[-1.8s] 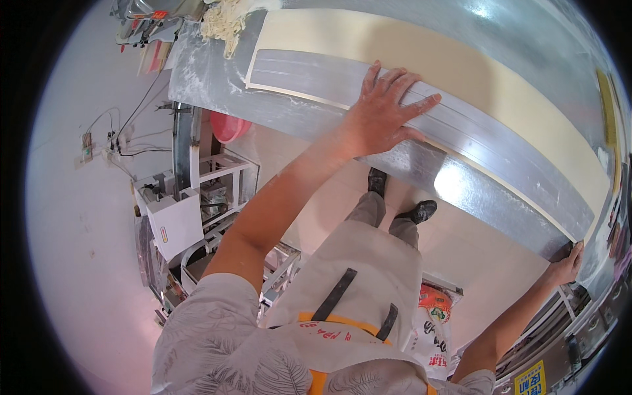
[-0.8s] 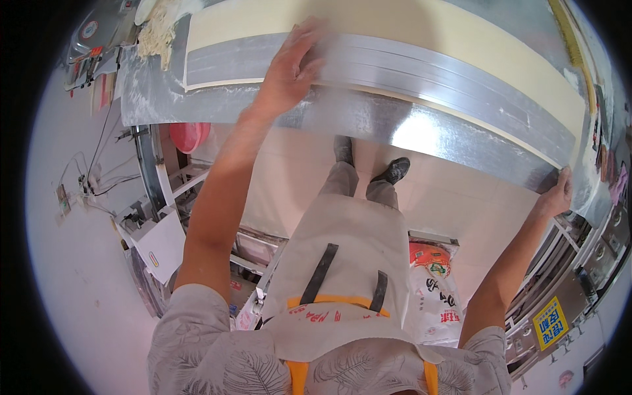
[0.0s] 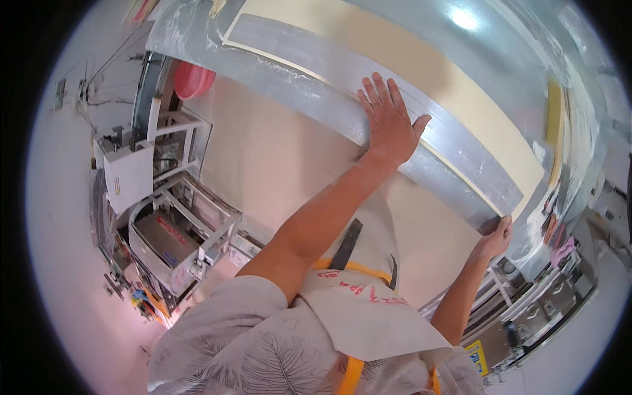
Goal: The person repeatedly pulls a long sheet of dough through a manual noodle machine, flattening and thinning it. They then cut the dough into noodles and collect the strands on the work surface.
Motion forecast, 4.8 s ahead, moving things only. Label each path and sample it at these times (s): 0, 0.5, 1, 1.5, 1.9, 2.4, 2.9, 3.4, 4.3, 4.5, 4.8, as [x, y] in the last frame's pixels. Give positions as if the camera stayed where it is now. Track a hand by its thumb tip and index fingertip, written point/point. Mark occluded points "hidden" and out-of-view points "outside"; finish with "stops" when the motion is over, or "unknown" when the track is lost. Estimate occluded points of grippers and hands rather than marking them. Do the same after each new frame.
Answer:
long metal straightedge: [400, 101] [382, 95] [387, 93] [378, 83] [381, 87] [422, 116] [398, 101] [398, 103] [449, 140] stops
left hand: [427, 116]/[388, 82] [430, 114]/[388, 84] [441, 105]/[402, 89] [413, 98]/[373, 83] [367, 67]/[324, 60] [363, 50]/[308, 55] [362, 56]/[307, 55] [361, 56]/[312, 57] [352, 50]/[298, 53] stops
right hand: [509, 217]/[507, 213] [510, 209]/[512, 209] [470, 172]/[477, 167] [470, 172]/[479, 168] [470, 175]/[478, 169] [504, 210]/[517, 188] [503, 216]/[524, 189] stops

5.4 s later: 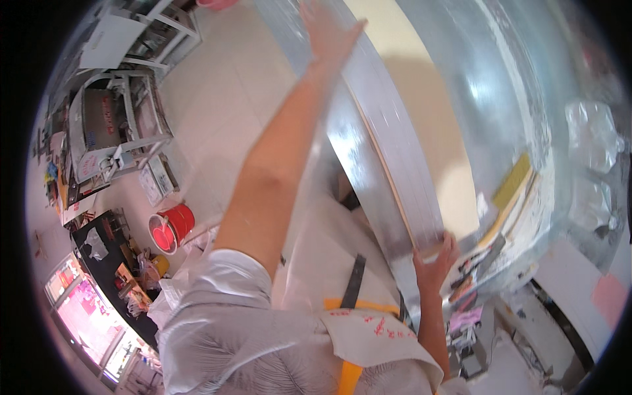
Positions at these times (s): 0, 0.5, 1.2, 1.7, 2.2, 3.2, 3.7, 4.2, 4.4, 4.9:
long metal straightedge: [380, 99] [376, 86] [390, 124] [391, 123] [372, 84] [384, 126] [380, 121] [375, 93] [371, 85] [361, 69]
left hand: [364, 24]/[315, 3] [357, 40]/[318, 22] [351, 33]/[316, 20] [353, 33]/[320, 18] [358, 38]/[316, 20] [343, 3]/outside outside [320, 11]/[310, 1] [339, 43]/[312, 22] [359, 80]/[332, 57]

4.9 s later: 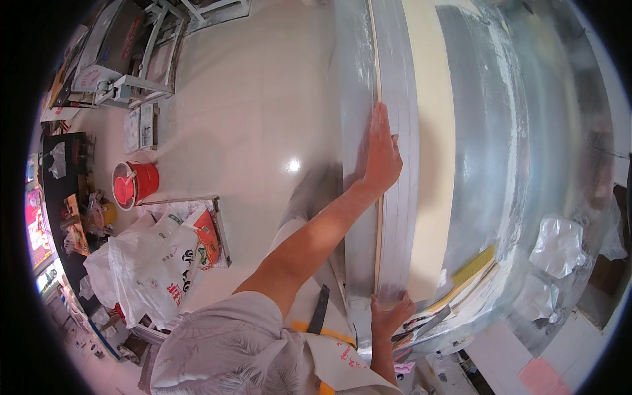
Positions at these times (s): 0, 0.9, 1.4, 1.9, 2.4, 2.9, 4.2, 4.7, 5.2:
long metal straightedge: [398, 128] [406, 131] [406, 182] [405, 224] [417, 236] [415, 260] [412, 247] [416, 244] [413, 207]
steel cleaver: [431, 323] [431, 323] [431, 323] [431, 323] [431, 323] [431, 323] [431, 323] [431, 323] [419, 335]
left hand: [394, 138]/[384, 107] [382, 47]/[379, 27] [397, 47]/[382, 26] [393, 66]/[389, 43] [377, 118]/[407, 103] [382, 112]/[418, 119] [388, 165]/[402, 182] [387, 178]/[407, 193] [388, 166]/[400, 152]
right hand: [374, 299]/[407, 292] [373, 300]/[403, 291] [373, 299]/[407, 291] [373, 299]/[408, 291] [373, 299]/[384, 304] [378, 301]/[377, 302] [376, 300]/[375, 300] [400, 339]/[408, 342] [409, 338]/[417, 342]

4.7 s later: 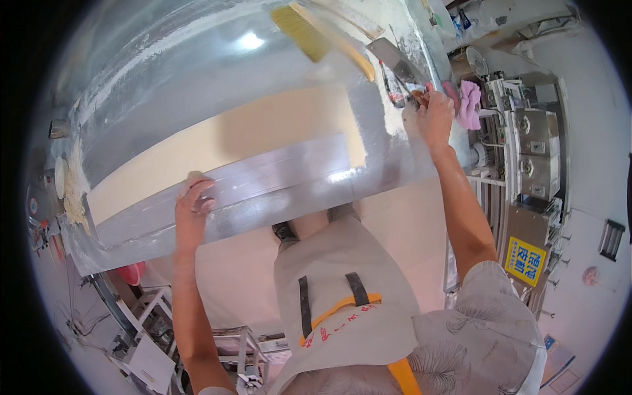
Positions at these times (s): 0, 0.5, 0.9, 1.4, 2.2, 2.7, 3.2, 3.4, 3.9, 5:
long metal straightedge: [242, 180] [213, 190] [213, 184] [193, 198] stops
steel cleaver: [397, 62] [409, 91] [298, 157] [225, 210] [214, 207] [215, 206] [214, 205] [215, 206] [219, 205] [235, 201]
left hand: [210, 205]/[212, 185] [205, 198]/[189, 195] [204, 186]/[191, 183] [195, 190]/[188, 187] [186, 188]/[183, 180] [185, 195]/[181, 187] [187, 191]/[181, 183] [187, 190]/[181, 182] [188, 186]/[181, 178] [192, 175]/[181, 170]
right hand: [422, 107]/[427, 96] [420, 94]/[428, 81] [356, 161]/[360, 153] [261, 200]/[253, 193] [249, 198]/[242, 194] [242, 198]/[238, 193] [236, 201]/[232, 195] [237, 200]/[231, 195] [244, 197]/[239, 191] [271, 189]/[264, 186]

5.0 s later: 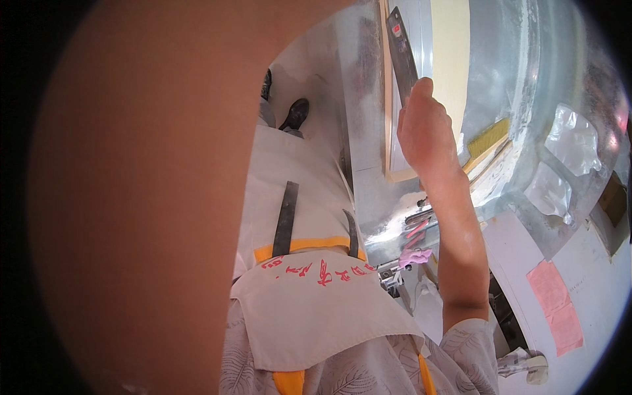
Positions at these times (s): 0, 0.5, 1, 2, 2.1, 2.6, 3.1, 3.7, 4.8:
steel cleaver: [403, 57] [402, 65] [402, 77] [401, 107] [401, 107] [400, 128] [401, 130] [400, 129] [397, 141]
left hand: outside [414, 1]/outside [415, 4]/outside [418, 8]/outside [419, 8]/outside [419, 8]/outside [420, 6]/outside [418, 7]/outside [418, 18]/outside
right hand: [412, 110]/[418, 104] [409, 117]/[416, 109] [407, 130]/[417, 120] [405, 155]/[412, 149] [405, 158]/[412, 153] [405, 177]/[411, 169] [404, 175]/[412, 170] [402, 173]/[412, 167] [395, 186]/[406, 180]

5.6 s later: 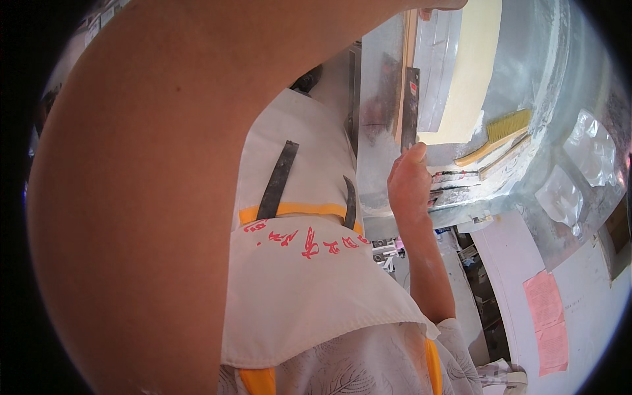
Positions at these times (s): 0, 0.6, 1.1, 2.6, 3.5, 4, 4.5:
steel cleaver: [410, 111] [407, 110] [390, 116] [427, 85] outside outside outside
thin dough trimmings: [406, 49] [406, 49] [378, 39] outside stops
left hand: outside [447, 0]/outside [431, 8]/outside outside outside outside outside
right hand: [401, 158]/[412, 154] [396, 153]/[410, 146] [390, 158]/[396, 163] [409, 126]/[417, 135] [428, 20]/[438, 22] [431, 21]/[440, 27] [430, 7]/[438, 9]

